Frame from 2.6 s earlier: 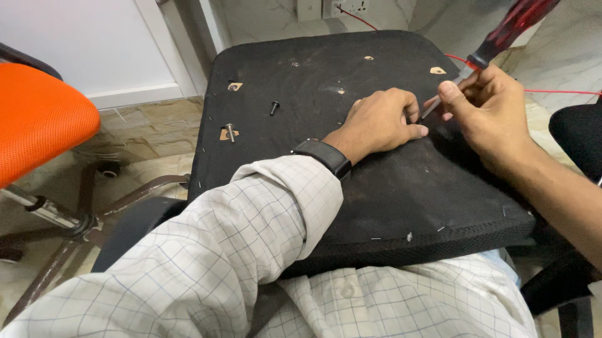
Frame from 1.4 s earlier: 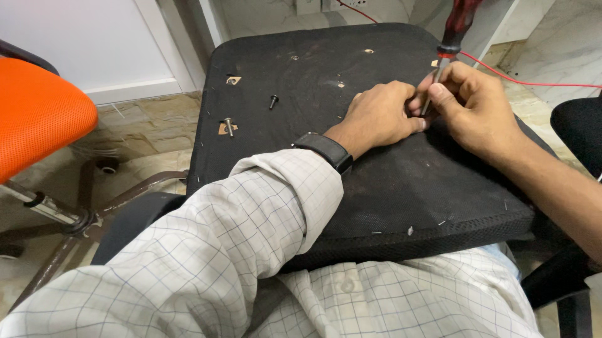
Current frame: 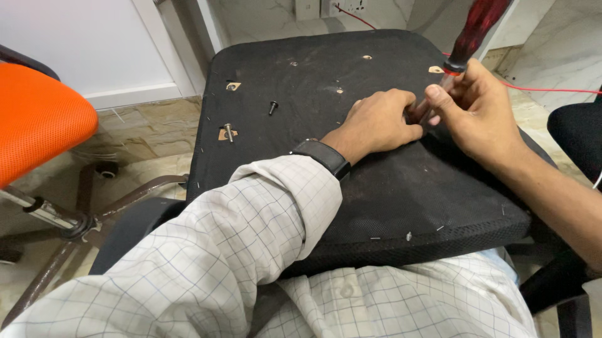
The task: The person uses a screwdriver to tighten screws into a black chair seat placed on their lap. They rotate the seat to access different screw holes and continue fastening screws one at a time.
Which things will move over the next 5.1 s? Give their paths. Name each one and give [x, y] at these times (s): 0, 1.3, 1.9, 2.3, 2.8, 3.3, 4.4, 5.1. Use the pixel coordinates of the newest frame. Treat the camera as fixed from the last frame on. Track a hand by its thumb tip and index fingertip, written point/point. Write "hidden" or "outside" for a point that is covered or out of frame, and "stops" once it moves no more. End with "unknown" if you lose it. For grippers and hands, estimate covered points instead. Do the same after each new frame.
left hand: [418, 133]/[409, 119] [414, 115]/[413, 120] [422, 130]/[413, 118] [421, 128]/[412, 118] [419, 130]/[413, 118] stops
right hand: [432, 90]/[437, 86] [439, 78]/[426, 102] [439, 78]/[426, 102] [452, 86]/[427, 97] [434, 85]/[426, 96] [440, 84]/[425, 99] [438, 81]/[421, 96] [432, 94]/[436, 93]

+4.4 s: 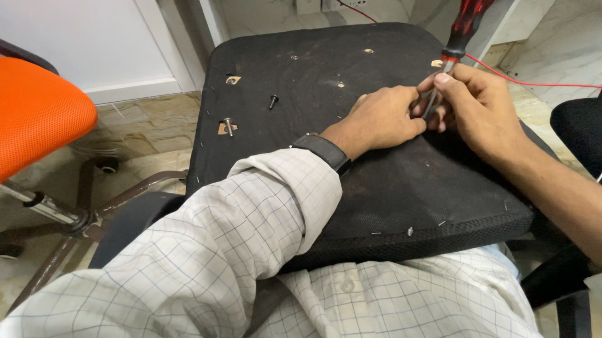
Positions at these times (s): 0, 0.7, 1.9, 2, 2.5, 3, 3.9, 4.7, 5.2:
right hand: [441, 75]/[423, 91] [435, 89]/[439, 88] [435, 87]/[437, 85] [437, 85]/[430, 85] [436, 88]/[431, 82] [431, 91]/[432, 88] [436, 87]/[427, 85] [429, 94]/[433, 96] [430, 90]/[421, 94]

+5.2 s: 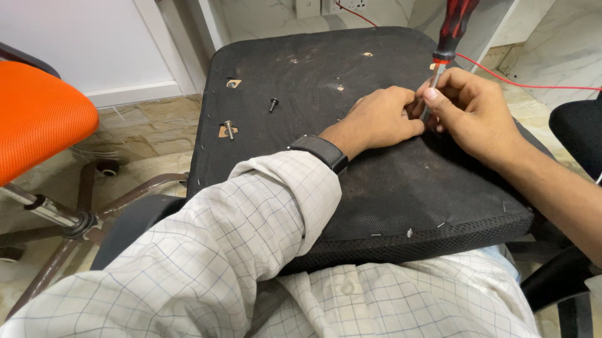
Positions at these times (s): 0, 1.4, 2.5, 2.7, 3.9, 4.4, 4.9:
red and black screwdriver: [443, 55] [454, 59] [460, 62] [452, 54] [465, 59] stops
right hand: [429, 92]/[420, 96] [425, 94]/[431, 96] [431, 93]/[436, 94] [436, 87]/[426, 88] [438, 87]/[439, 87] [436, 88]/[439, 85] [432, 88]/[439, 90]

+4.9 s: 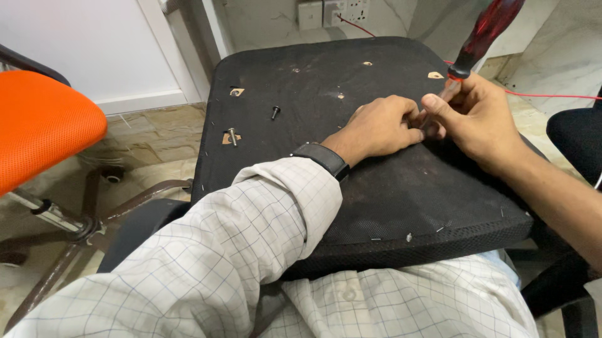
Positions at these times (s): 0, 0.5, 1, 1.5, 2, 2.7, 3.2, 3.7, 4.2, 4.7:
red and black screwdriver: [459, 71] [455, 72] [453, 68] [451, 64] [450, 65] [446, 67] [452, 65] [457, 66] [447, 66] [457, 69]
right hand: [430, 98]/[437, 99] [430, 100]/[433, 101] [432, 97]/[435, 102] [433, 95]/[426, 98] [431, 97]/[426, 100] [434, 97]/[428, 102] [429, 96]/[430, 102] [433, 95]/[430, 99] [437, 96]/[424, 101] [435, 97]/[423, 96]

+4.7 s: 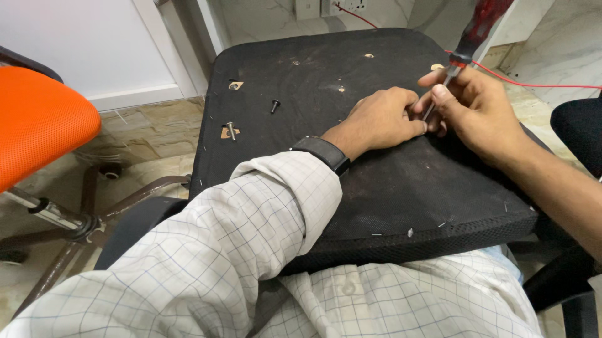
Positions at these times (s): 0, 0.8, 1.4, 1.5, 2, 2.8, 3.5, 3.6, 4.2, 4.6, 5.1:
black chair seat: [354, 144] [354, 144] [354, 144] [354, 144] [354, 144] [367, 128] [367, 133] [357, 132] [331, 103] [334, 105] [334, 112]
red and black screwdriver: [460, 58] [454, 58] [461, 60] [463, 63] [489, 49] [502, 84] [515, 96] [516, 103] [475, 79] [501, 45] [498, 58]
black screw: [275, 106] [275, 106] [275, 106] [275, 106] [277, 116] [282, 133] hidden hidden hidden hidden hidden
left hand: [423, 127]/[411, 122] [422, 128]/[411, 121] [423, 129]/[412, 121] [422, 130]/[412, 121] [377, 95]/[361, 92] [285, 120]/[290, 121] [207, 125]/[217, 134] [189, 110]/[198, 122] [191, 63]/[185, 65] [189, 63]/[185, 67] [248, 89]/[249, 96]
right hand: [437, 88]/[424, 87] [429, 91]/[430, 96] [436, 84]/[436, 99] [432, 87]/[437, 99] [464, 60]/[452, 92] [505, 86]/[506, 96] [516, 103]/[519, 121] [518, 112]/[523, 129] [467, 91]/[498, 113] [488, 55]/[481, 58] [485, 50]/[481, 68]

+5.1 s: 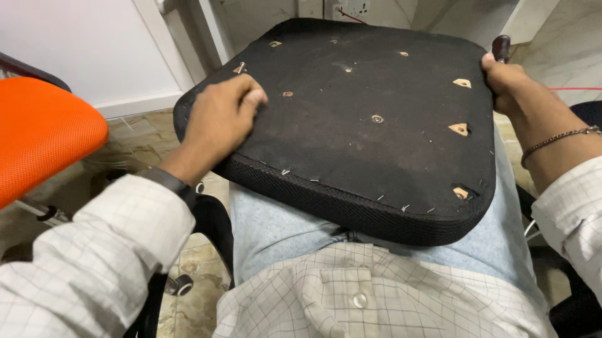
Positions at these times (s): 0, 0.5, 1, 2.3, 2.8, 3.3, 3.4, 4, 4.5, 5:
black chair seat: [339, 115] [343, 118] [356, 128] stops
red and black screwdriver: [499, 61] [552, 82] [591, 115] [434, 63] [442, 76] [486, 72] [507, 57] [410, 85] [389, 77] [401, 77]
black screw: hidden hidden hidden [357, 167] [362, 174] [334, 140] [335, 143] [343, 164] [346, 167] [352, 175]
left hand: [257, 92]/[258, 99] [269, 101]/[273, 110] [290, 151]/[289, 151] [366, 177]/[354, 173] [364, 185]/[359, 179] [341, 145]/[341, 136] [338, 138]/[337, 130] [347, 175]/[350, 166] [355, 182]/[352, 172] [364, 189]/[359, 176]
right hand: [486, 54]/[484, 72] [506, 93]/[517, 102] [529, 127]/[554, 142] [436, 76]/[445, 99] [418, 96]/[404, 123] [449, 87]/[428, 110] [470, 66]/[445, 90] [385, 113]/[375, 138] [371, 108]/[362, 134] [381, 104]/[371, 133]

